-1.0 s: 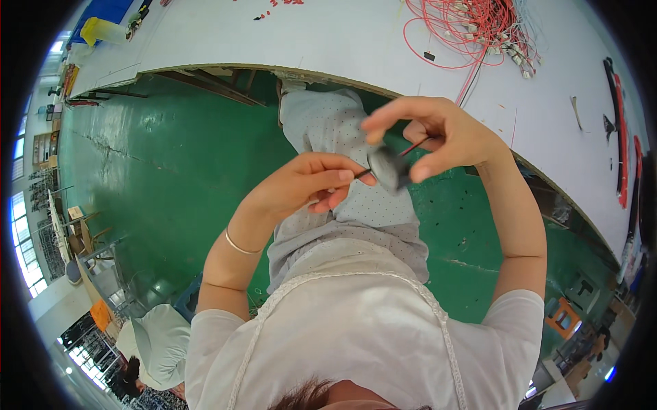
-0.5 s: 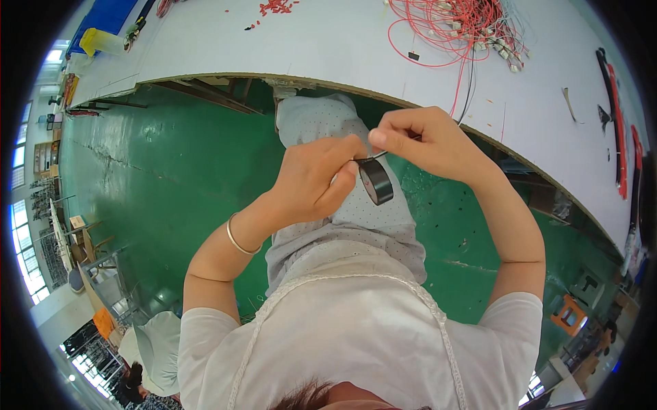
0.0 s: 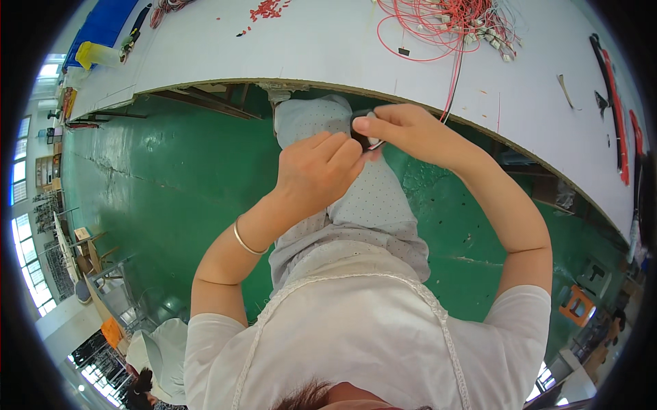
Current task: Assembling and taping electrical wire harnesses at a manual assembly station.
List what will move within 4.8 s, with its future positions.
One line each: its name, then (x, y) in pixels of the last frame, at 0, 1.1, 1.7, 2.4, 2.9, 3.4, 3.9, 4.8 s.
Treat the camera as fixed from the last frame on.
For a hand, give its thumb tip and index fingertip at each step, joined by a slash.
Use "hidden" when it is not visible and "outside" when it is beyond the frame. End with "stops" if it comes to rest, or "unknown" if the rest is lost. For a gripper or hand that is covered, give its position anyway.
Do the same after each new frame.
black electrical tape roll: (363, 130) (410, 161) (392, 159) (383, 119) (379, 132) (404, 158) (365, 138) (367, 134)
red, white and black wire harness: (379, 146) (393, 145) (409, 136) (398, 143) (393, 149) (424, 142) (372, 168) (375, 155)
left hand: (368, 158)/(352, 157) (377, 163)/(374, 155) (365, 143)/(375, 134) (383, 160)/(366, 167) (386, 165)/(371, 160) (371, 157)/(377, 173) (369, 170)/(356, 169) (366, 167)/(353, 168)
right hand: (359, 129)/(375, 148) (405, 159)/(377, 112) (395, 154)/(396, 146) (385, 139)/(378, 122) (396, 134)/(400, 140) (426, 174)/(396, 139) (366, 153)/(381, 161) (369, 144)/(374, 139)

